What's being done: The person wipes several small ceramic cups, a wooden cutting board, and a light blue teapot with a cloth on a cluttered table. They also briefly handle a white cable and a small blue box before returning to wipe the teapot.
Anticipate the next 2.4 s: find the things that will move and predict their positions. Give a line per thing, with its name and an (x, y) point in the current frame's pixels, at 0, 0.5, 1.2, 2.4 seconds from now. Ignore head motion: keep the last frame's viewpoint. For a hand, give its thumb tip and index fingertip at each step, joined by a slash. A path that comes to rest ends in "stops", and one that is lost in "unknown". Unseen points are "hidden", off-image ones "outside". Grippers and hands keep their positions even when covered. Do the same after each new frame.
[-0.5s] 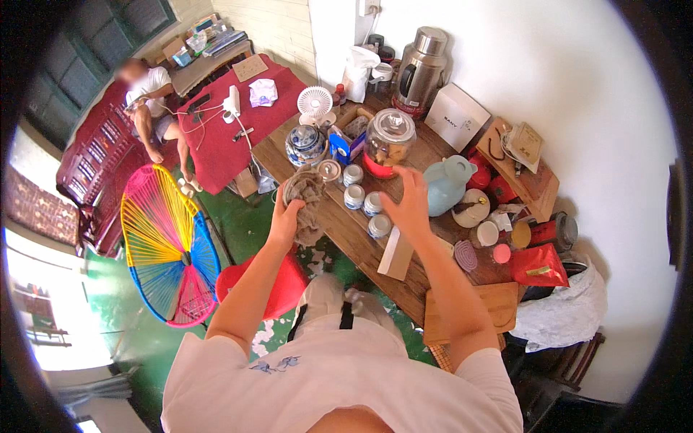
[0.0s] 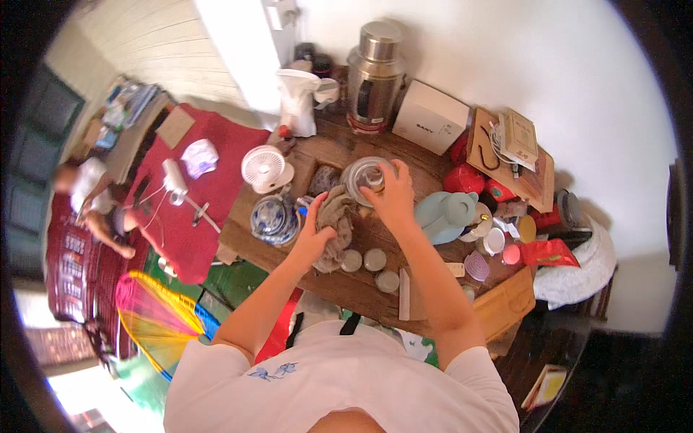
gray-brown cloth: (335, 225) (366, 206) (406, 180) (303, 169)
clear lidded jar with red base: (367, 181) (384, 166) (417, 145) (433, 147)
left hand: (332, 230)/(320, 190) (363, 219)/(362, 173) (407, 192)/(405, 150) (301, 167)/(295, 150)
right hand: (366, 189)/(382, 164) (388, 172)/(400, 161) (427, 153)/(436, 140) (437, 216)/(464, 195)

